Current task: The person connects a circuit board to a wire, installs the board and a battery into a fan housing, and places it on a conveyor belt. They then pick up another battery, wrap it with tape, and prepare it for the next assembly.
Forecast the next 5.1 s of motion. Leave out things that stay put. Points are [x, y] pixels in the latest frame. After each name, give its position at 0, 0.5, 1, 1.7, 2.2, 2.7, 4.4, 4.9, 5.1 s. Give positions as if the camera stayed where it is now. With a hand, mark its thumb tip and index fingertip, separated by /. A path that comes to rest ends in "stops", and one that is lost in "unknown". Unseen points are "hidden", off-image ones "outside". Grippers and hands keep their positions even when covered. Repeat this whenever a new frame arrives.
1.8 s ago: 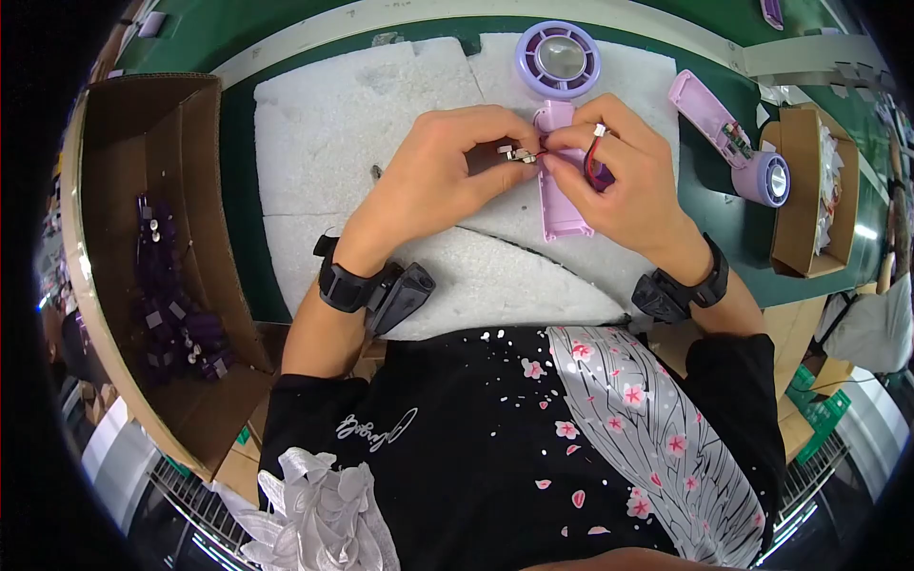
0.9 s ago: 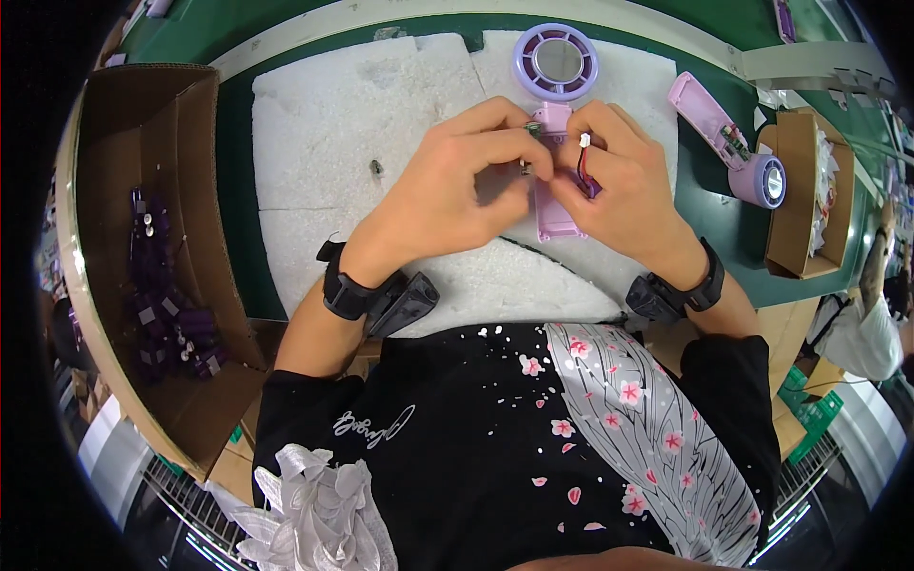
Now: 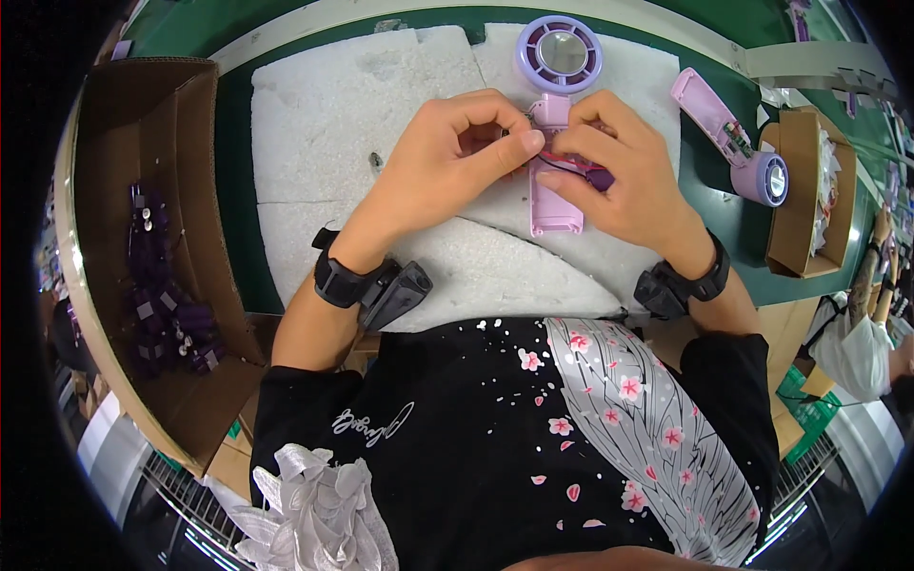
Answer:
small green circuit board: [524, 141] [527, 132] [524, 128] [530, 121] [529, 124] [529, 127] [558, 119] [566, 135] [568, 135]
purple two-cell battery pack: [597, 177] [605, 162] [607, 165] [607, 165] [607, 164] [609, 162] [609, 170] [610, 177] [609, 177]
left hand: [538, 144]/[528, 147] [533, 149]/[533, 147] [522, 161]/[533, 116] [519, 153]/[530, 103] [520, 159]/[533, 115] [531, 159]/[534, 120] [530, 146]/[551, 98] [530, 154]/[545, 126] [528, 155]/[546, 127]
right hand: [552, 171]/[561, 150] [564, 158]/[554, 140] [562, 162]/[553, 144] [562, 160]/[556, 146] [563, 158]/[558, 144] [570, 152]/[566, 137] [564, 145]/[574, 106] [565, 150]/[573, 113] [566, 152]/[570, 111]

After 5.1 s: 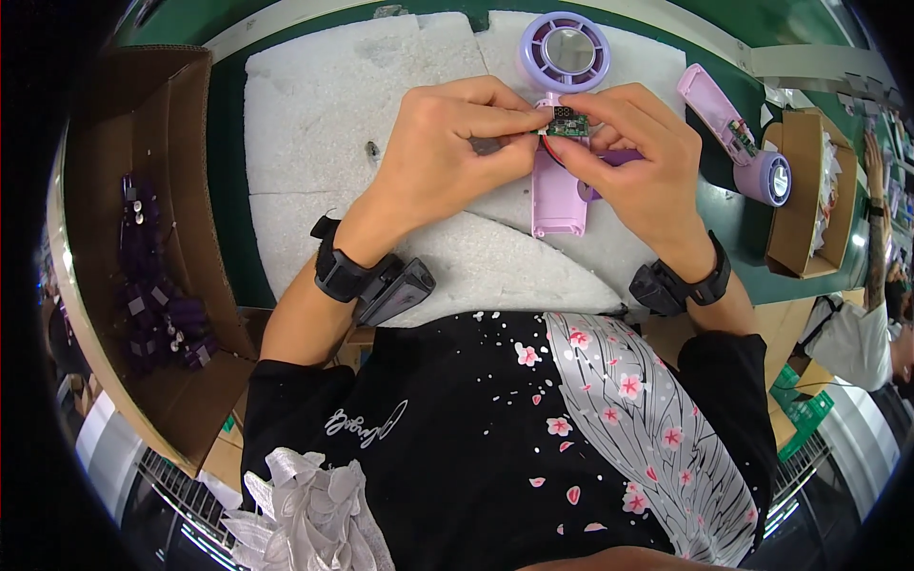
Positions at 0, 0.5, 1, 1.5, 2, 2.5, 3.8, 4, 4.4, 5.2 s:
lilac handheld fan with open housing: [560, 120] [558, 119] [560, 120] [559, 119] [559, 120] [559, 120] [551, 114] [534, 94] stops
small green circuit board: [566, 124] [558, 119] [561, 122] [559, 131] [561, 132] [560, 132] [557, 127] [533, 106] stops
purple two-cell battery pack: [608, 167] [604, 170] [604, 170] [604, 170] [604, 170] [604, 170] [604, 170] [598, 142] stops
left hand: [525, 144]/[543, 116] [529, 145]/[544, 98] [530, 148]/[548, 104] [537, 150]/[551, 105] [529, 155]/[548, 109] [528, 155]/[548, 111] [523, 127]/[558, 113] [508, 115]/[548, 92] [506, 125]/[543, 92] [508, 125]/[542, 92]
right hand: [563, 142]/[568, 101] [559, 135]/[576, 105] [572, 134]/[582, 110] [572, 140]/[578, 120] [572, 139]/[578, 122] [571, 141]/[577, 121] [567, 142]/[579, 113] [605, 132]/[609, 109] [608, 176]/[614, 158] [616, 176]/[613, 157]

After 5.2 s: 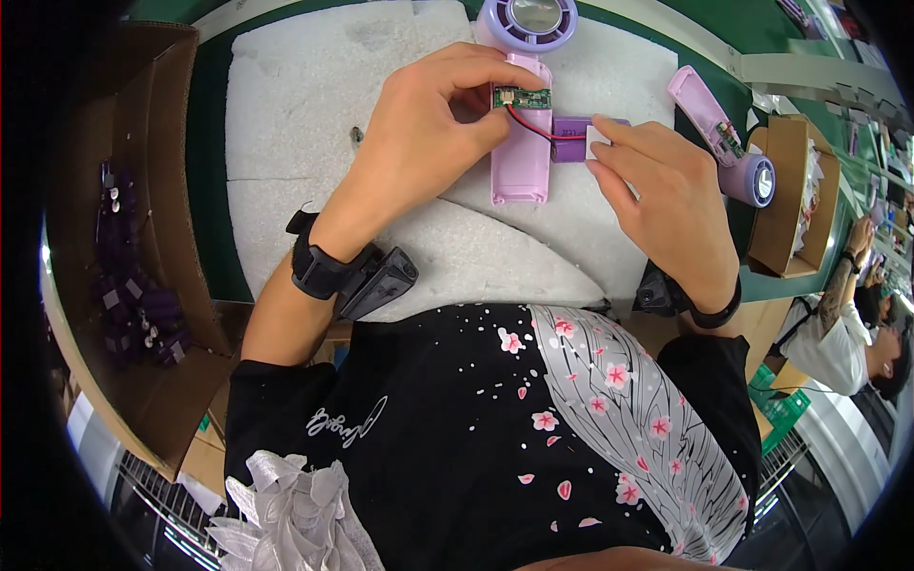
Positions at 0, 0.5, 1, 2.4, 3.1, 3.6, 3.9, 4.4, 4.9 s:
lilac handheld fan with open housing: [524, 87] [525, 88] [523, 86] [479, 81] [502, 91] [516, 88] [526, 89] [532, 81] [537, 89]
small green circuit board: [521, 98] [523, 99] [521, 98] [486, 92] [517, 95] [531, 94] [539, 97] [533, 92] [534, 101]
purple two-cell battery pack: [588, 140] [590, 142] [594, 137] [571, 156] [516, 165] [519, 157] [531, 154] [537, 145] [540, 154]
white tape backing strip: [596, 141] [598, 146] [615, 137] hidden hidden hidden hidden hidden hidden
left hand: [497, 115]/[534, 83] [498, 118]/[538, 85] [499, 118]/[533, 87] [462, 114]/[475, 76] [486, 113]/[509, 84] [498, 107]/[525, 80] [513, 112]/[536, 86] [520, 140]/[544, 72] [529, 150]/[547, 82]
right hand: [603, 171]/[602, 151] [606, 174]/[607, 163] [642, 157]/[642, 141] [582, 236]/[513, 116] [526, 213]/[519, 123] [525, 205]/[531, 156] [534, 199]/[551, 170] [539, 188]/[557, 136] [546, 145]/[547, 113]

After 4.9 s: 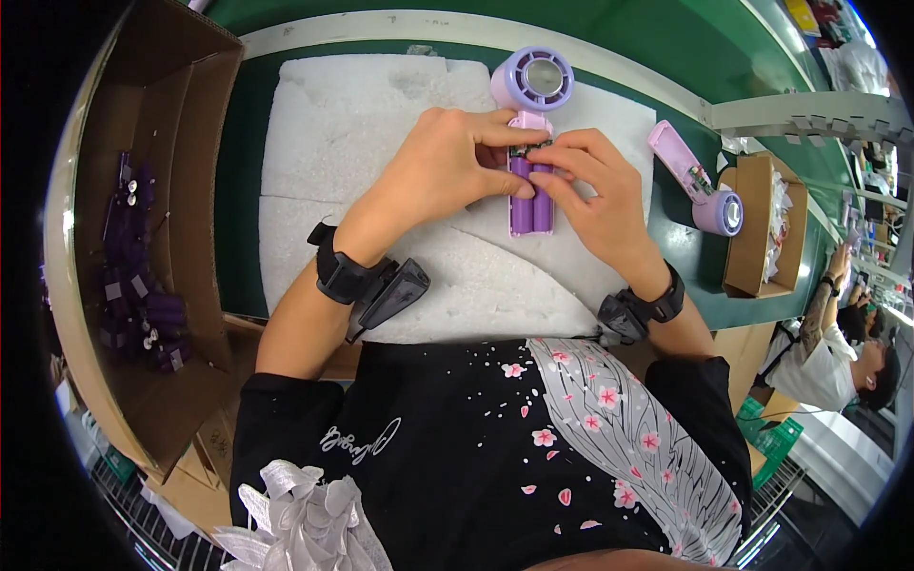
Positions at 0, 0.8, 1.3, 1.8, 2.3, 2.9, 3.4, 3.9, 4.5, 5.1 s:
lilac handheld fan with open housing: [531, 138] [527, 139] outside outside outside outside outside outside outside hidden
small green circuit board: [528, 148] [527, 140] outside outside outside outside outside outside outside hidden
purple two-cell battery pack: [531, 196] [530, 193] [675, 8] [675, 8] [675, 8] [675, 8] [675, 8] [675, 8] [675, 8] hidden
lilac handheld fan with open housing: hidden outside outside outside outside [609, 216] [600, 209] [591, 208] [584, 210] [584, 210]
purple two-cell battery pack: hidden hidden hidden hidden hidden hidden hidden hidden [214, 72] [630, 188]
left hand: [520, 193]/[538, 133] [511, 170]/[530, 123] [509, 140]/[515, 108] [500, 162]/[507, 135] [486, 139]/[492, 120] [526, 102]/[520, 81] [191, 162]/[171, 151] [188, 142]/[186, 140] [162, 86]/[177, 76] [642, 140]/[639, 124]
right hand: [535, 189]/[537, 160] [540, 222]/[534, 157] outside [661, 4]/outside unknown

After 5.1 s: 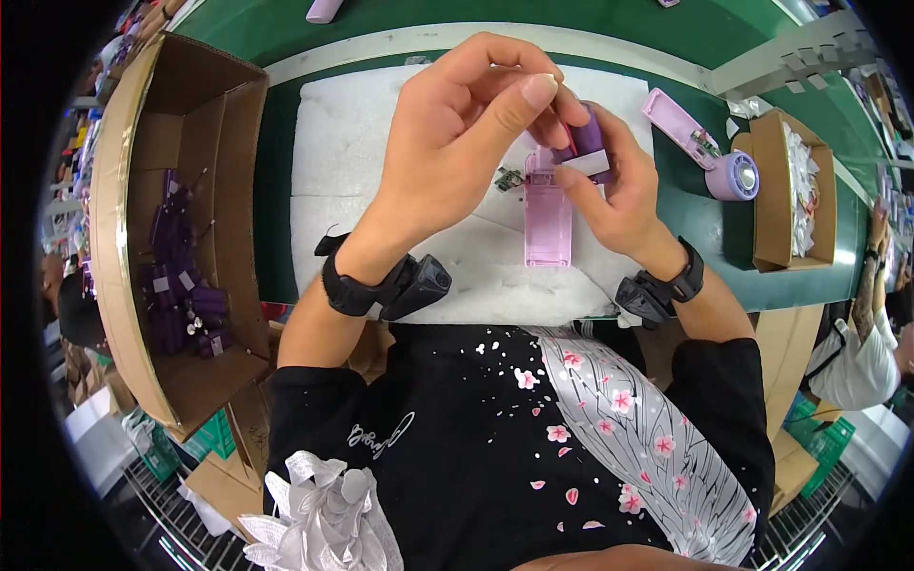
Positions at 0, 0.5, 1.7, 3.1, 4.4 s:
purple two-cell battery pack: [583, 146] [539, 189] [549, 164] [553, 203] [480, 140]
white tape backing strip: [586, 164] [548, 202] [570, 184] hidden [619, 140]
left hand: [547, 85]/[557, 77] [508, 86]/[507, 71] [556, 168]/[570, 107] [585, 225]/[584, 164] [502, 147]/[498, 107]
right hand: [551, 179]/[578, 102] [539, 238]/[529, 173] [568, 198]/[540, 131] [553, 236]/[553, 230] [634, 166]/[642, 168]

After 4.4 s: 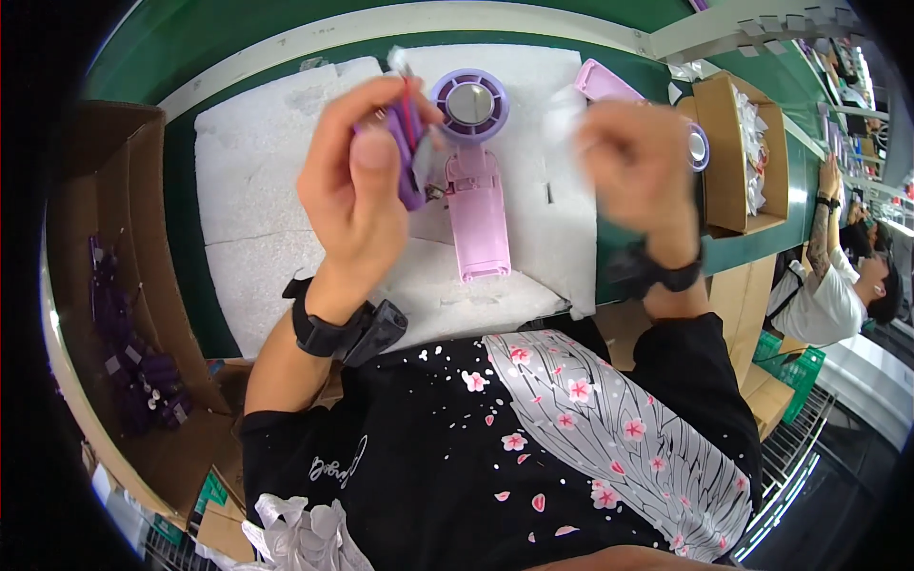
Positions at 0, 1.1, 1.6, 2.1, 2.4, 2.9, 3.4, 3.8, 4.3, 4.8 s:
lilac handheld fan with open housing: [473, 171] [473, 171] [473, 171] [473, 171] [489, 138] [489, 137] [486, 141] [483, 142] [492, 140] [498, 139]
small green circuit board: [436, 191] [459, 133] [463, 154] [465, 158] [467, 154] [455, 146] [454, 152] [445, 142] [456, 143] [465, 131]
purple two-cell battery pack: [404, 147] [531, 125] [522, 177] [524, 196] [562, 168] [564, 159] [546, 192] [557, 162] stops
left hand: [431, 155]/[422, 101] [479, 181]/[470, 141] [462, 172]/[475, 140] [440, 180]/[473, 165] [453, 181]/[483, 158] [461, 167]/[474, 146] [469, 179]/[483, 156] [467, 159]/[477, 153] [456, 175]/[478, 136] [459, 172]/[463, 128]
right hand: [583, 146]/[592, 147] [509, 149]/[523, 116] [500, 166]/[506, 151] [506, 181]/[509, 165] [497, 184]/[522, 148] [564, 104]/[542, 128] [489, 193]/[525, 195] [501, 163]/[502, 154] stops

